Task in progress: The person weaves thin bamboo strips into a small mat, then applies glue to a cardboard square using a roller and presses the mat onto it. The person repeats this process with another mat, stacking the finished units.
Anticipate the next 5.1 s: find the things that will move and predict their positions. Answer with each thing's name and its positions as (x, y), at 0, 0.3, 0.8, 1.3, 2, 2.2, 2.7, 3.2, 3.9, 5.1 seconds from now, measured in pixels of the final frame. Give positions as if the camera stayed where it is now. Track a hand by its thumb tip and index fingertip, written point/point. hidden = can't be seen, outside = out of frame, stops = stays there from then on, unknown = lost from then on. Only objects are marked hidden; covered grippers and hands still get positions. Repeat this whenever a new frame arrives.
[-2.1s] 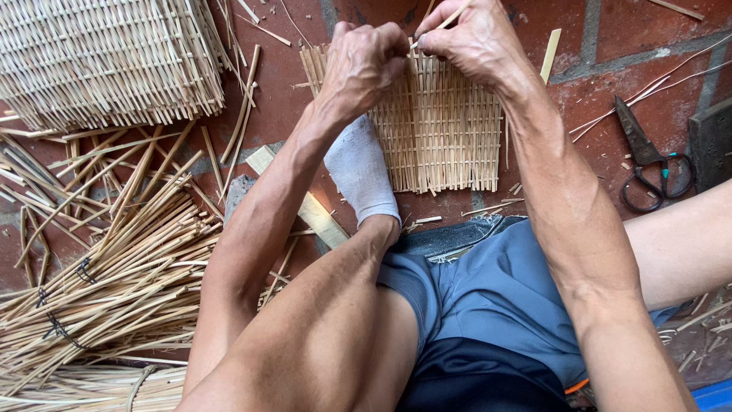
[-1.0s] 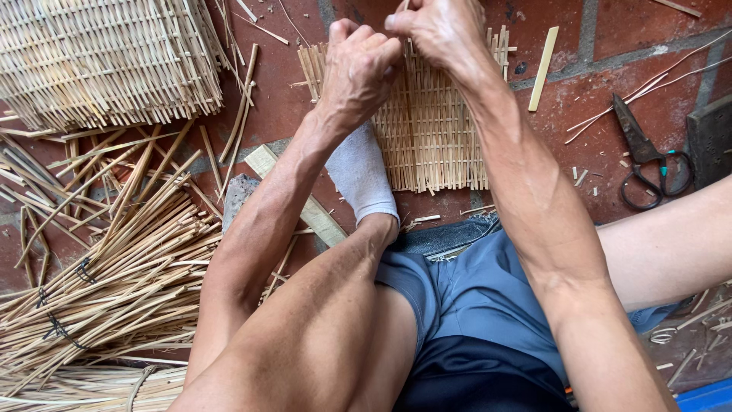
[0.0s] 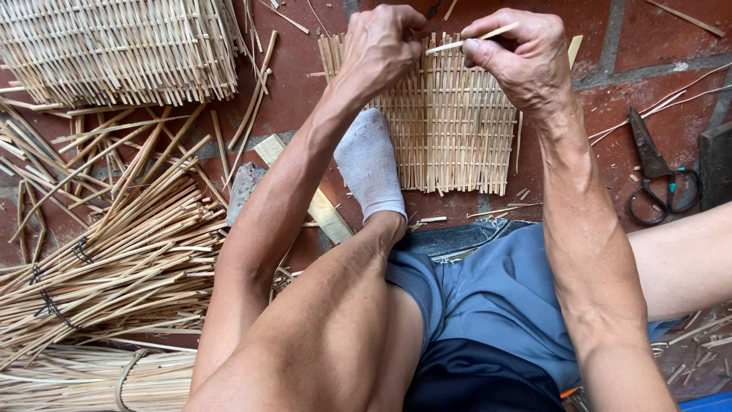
thin bamboo strip: (467, 41) (469, 45) (479, 49) (482, 52) (449, 26) (448, 18) (459, 56) (467, 56) (442, 22) (452, 42)
left hand: (401, 37)/(416, 21) (405, 42)/(416, 44) (412, 33)/(414, 40) (412, 40)/(420, 48) (421, 61)/(420, 52) (416, 64)/(414, 57) (406, 41)/(410, 36) (405, 32)/(403, 28) (411, 48)/(404, 45) (408, 48)/(400, 53)
right hand: (469, 41)/(467, 39) (471, 47)/(468, 43) (483, 56)/(479, 48) (484, 55)/(481, 45) (431, 31)/(430, 35) (425, 22)/(423, 26) (454, 57)/(453, 49) (463, 59)/(458, 47) (420, 26)/(421, 33) (452, 45)/(451, 36)

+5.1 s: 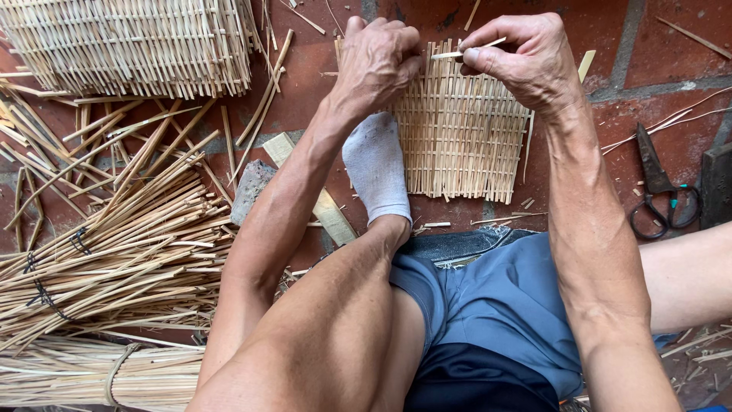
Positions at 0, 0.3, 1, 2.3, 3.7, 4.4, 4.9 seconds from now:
thin bamboo strip: (467, 50) (449, 32) (443, 42) (436, 38) (437, 45) (431, 45) (430, 47)
left hand: (421, 53)/(412, 57) (419, 69)/(415, 64) (404, 31)/(414, 31) (410, 63)/(408, 59) (406, 51)/(405, 54) (400, 53)/(408, 25) (402, 45)/(406, 35)
right hand: (467, 53)/(466, 44) (445, 30)/(445, 31) (441, 45)/(438, 38) (434, 42)/(435, 37) (435, 44)/(436, 39) (428, 46)/(427, 42) (429, 49)/(429, 45)

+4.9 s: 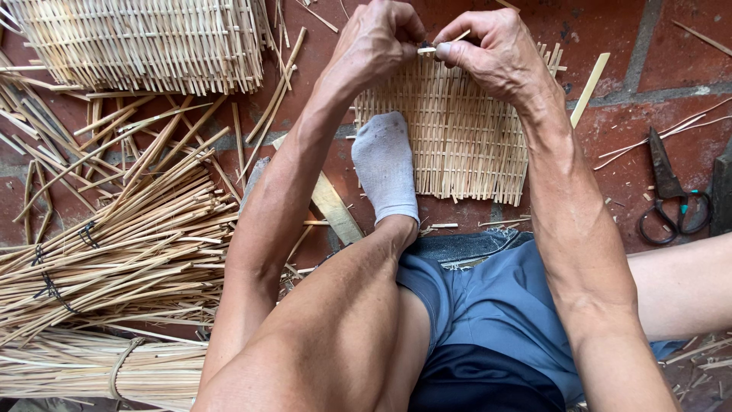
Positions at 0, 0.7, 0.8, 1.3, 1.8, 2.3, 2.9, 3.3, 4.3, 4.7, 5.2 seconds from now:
thin bamboo strip: (441, 47) (435, 46) (433, 47) (437, 49) (429, 42) (433, 49) (434, 50) (422, 44) (433, 56) (440, 51) (441, 50)
left hand: (413, 44)/(417, 35) (410, 58)/(414, 32) (408, 53)/(413, 14) (409, 49)/(417, 38) (409, 44)/(416, 29) (407, 46)/(407, 40) (407, 45)/(406, 39) (407, 47)/(411, 38) (404, 40)/(408, 36) (411, 52)/(415, 42) (407, 68)/(420, 46)
right hand: (440, 49)/(440, 45) (434, 47)/(434, 43) (435, 48)/(433, 42) (436, 50)/(437, 47) (432, 41)/(427, 38) (440, 45)/(437, 42) (436, 46)/(434, 44) (427, 34)/(427, 38) (436, 50)/(434, 53) (440, 44)/(437, 49) (442, 44)/(438, 49)

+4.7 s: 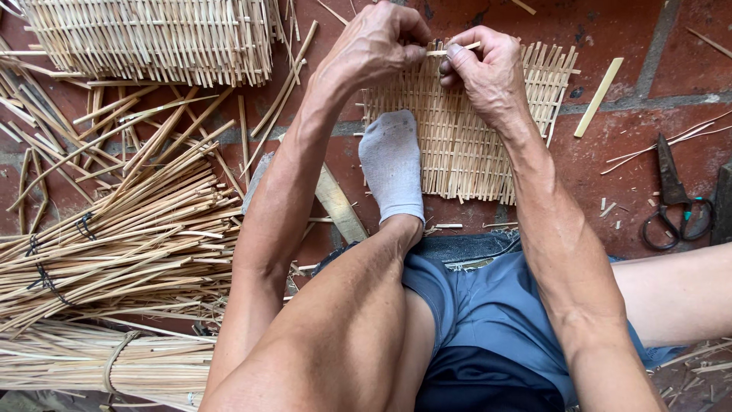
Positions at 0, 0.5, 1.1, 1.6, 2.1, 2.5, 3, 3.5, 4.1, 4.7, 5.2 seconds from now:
thin bamboo strip: (451, 50) (452, 50) (447, 59) (437, 56) (437, 52) (429, 34) (429, 54) (429, 49) (428, 45) (413, 36) (411, 43)
left hand: (422, 51)/(426, 41) (417, 67)/(431, 45) (411, 15)/outside (422, 49)/(422, 30) (421, 48)/(419, 41) (416, 46)/(416, 39) (418, 41)/(415, 33) (412, 45)/(415, 35) (413, 37)/(414, 28) (405, 45)/(395, 29) (414, 36)/(409, 25)
right hand: (451, 43)/(448, 48) (453, 44)/(449, 48) (450, 61)/(446, 56) (453, 57)/(447, 54) (455, 51)/(451, 48) (441, 17)/(434, 21) (437, 53)/(436, 51) (436, 48)/(435, 41) (432, 42)/(428, 43) (421, 27)/(415, 21) (412, 55)/(415, 50)

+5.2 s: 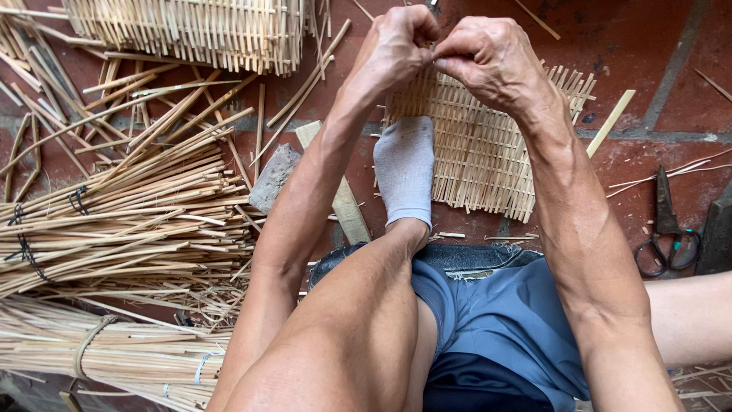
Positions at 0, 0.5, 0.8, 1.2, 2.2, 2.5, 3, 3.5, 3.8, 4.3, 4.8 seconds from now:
thin bamboo strip: (435, 53) (445, 56) (443, 55) (444, 55) (429, 46) (435, 61) (435, 53) (420, 47) (433, 55) (426, 48) (428, 46)
left hand: (436, 47)/(432, 36) (429, 52)/(433, 46) (427, 52)/(430, 47) (425, 54)/(427, 46) (425, 54)/(426, 41) (428, 51)/(427, 34) (421, 55)/(423, 43) (421, 51)/(416, 40) (424, 50)/(421, 34) (411, 57)/(418, 52) (416, 57)/(418, 42)
right hand: (434, 65)/(437, 61) (454, 59)/(451, 54) (452, 55)/(451, 55) (451, 52)/(449, 50) (438, 37)/(437, 36) (439, 66)/(437, 61) (440, 55)/(437, 48) (430, 43)/(432, 41) (442, 60)/(438, 49) (433, 43)/(430, 39) (436, 47)/(433, 41)

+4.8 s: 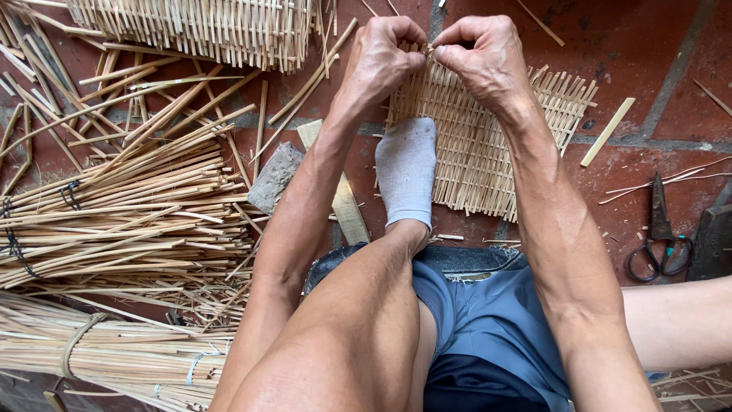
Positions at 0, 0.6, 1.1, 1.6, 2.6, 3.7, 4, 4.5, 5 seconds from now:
thin bamboo strip: (431, 48) (419, 47) (425, 46) (418, 46) (417, 47) (415, 50) (413, 54) (413, 52) hidden
left hand: (419, 59)/(422, 44) (418, 58)/(417, 42) (413, 59)/(417, 46) (416, 60)/(413, 41) (407, 58)/(411, 50) (409, 62)/(411, 45) (409, 63)/(410, 40) (408, 60)/(409, 34) (399, 43)/(399, 30)
right hand: (440, 50)/(437, 43) (424, 47)/(421, 38) (431, 43)/(432, 36) (425, 44)/(423, 35) (422, 43)/(415, 33) (420, 49)/(414, 17) (426, 51)/(414, 11) (429, 50)/outside (427, 41)/outside

